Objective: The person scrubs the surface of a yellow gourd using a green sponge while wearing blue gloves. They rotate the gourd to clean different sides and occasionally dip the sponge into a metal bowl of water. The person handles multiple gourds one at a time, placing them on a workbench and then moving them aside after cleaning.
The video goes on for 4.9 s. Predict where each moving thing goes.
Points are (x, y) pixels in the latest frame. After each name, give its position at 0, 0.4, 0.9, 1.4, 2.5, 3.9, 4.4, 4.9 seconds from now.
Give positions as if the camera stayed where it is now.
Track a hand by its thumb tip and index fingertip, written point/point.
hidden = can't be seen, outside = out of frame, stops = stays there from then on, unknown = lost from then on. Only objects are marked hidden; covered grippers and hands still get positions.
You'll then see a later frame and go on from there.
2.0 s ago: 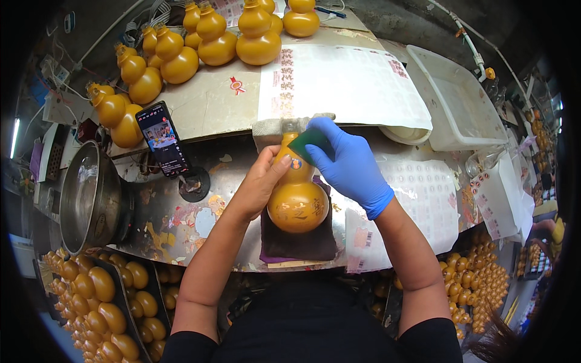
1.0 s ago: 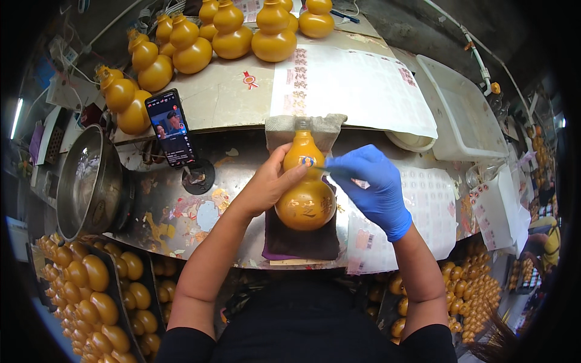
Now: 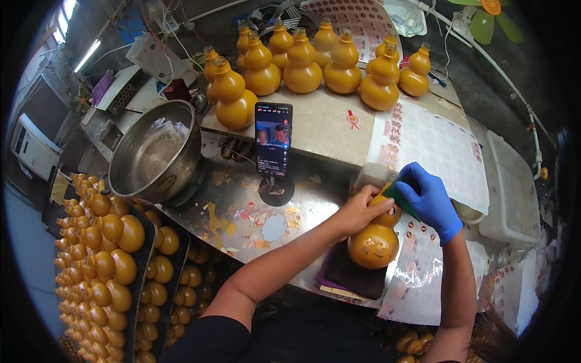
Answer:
yellow gourd-shaped bottle: (376, 233) (382, 249) (411, 313) outside hidden hidden hidden hidden
yellow gourd-shaped bottle: (415, 74) (415, 74) (415, 74) (415, 74) (415, 74) (158, 93) (155, 140) (151, 144)
flat green scraper pad: (401, 196) (438, 227) (396, 335) outside (418, 348) (400, 325) (390, 323) (388, 319)
left hand: (392, 200)/(386, 198) (398, 231)/(400, 216) (372, 257)/(388, 212) (397, 245)/(408, 231) (420, 145)/(420, 137) (140, 61)/(139, 56) (150, 140)/(150, 136) (154, 143)/(153, 141)
right hand: (401, 187)/(405, 180) (435, 197)/(428, 202) (412, 320)/(422, 309) outside (427, 349)/(430, 340) (408, 298)/(397, 319) (396, 296)/(387, 317) (396, 294)/(385, 313)

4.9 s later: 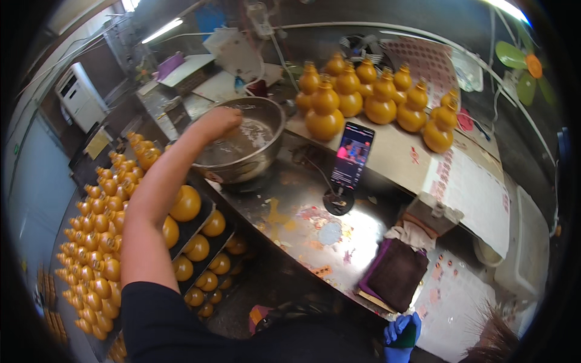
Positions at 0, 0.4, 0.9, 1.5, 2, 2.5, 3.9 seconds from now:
yellow gourd-shaped bottle: (232, 130) (229, 132) (203, 119) (419, 255) (423, 249) stops
flat green scraper pad: (406, 336) (403, 338) (401, 341) (407, 303) (428, 304) outside (416, 358)
left hand: (235, 130)/(234, 127) (235, 126)/(235, 120) (191, 95)/(184, 94) (430, 201)/(426, 199) (393, 272)/(411, 233) (394, 268)/(410, 230) (396, 273)/(417, 241)
right hand: (418, 314)/(405, 329) (415, 316)/(402, 329) (416, 317)/(397, 332) (406, 271)/(426, 240) (444, 278)/(449, 265) (417, 350)/(426, 334) (427, 332)/(433, 310)

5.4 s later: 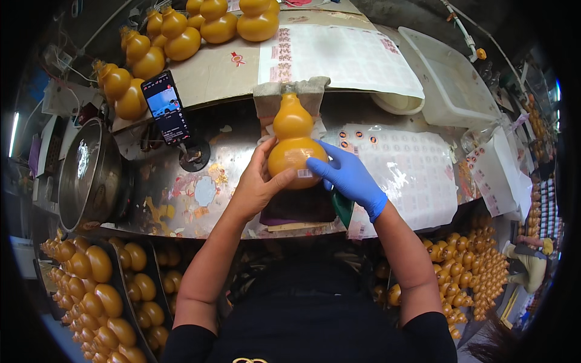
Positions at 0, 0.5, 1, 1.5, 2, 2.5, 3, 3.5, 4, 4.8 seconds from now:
flat green scraper pad: (342, 207) (342, 209) (341, 211) (338, 210) (317, 184) (319, 200) (291, 210) (332, 208) (336, 198) (334, 196)
left hand: (295, 170)/(278, 138) (292, 171)/(277, 139) (292, 174)/(276, 139) (292, 172)/(276, 138) (293, 177)/(275, 139) (281, 163)/(276, 139) (276, 159)/(275, 139) (295, 164)/(279, 137) (288, 152)/(282, 138) (290, 150)/(285, 139)
right hand: (309, 163)/(315, 145) (310, 169)/(312, 146) (309, 172)/(313, 148) (323, 159)/(317, 148) (314, 186)/(327, 168) (313, 197)/(315, 181) (296, 208)/(291, 196) (308, 163)/(312, 149) (308, 152)/(309, 155) (310, 148)/(308, 155)

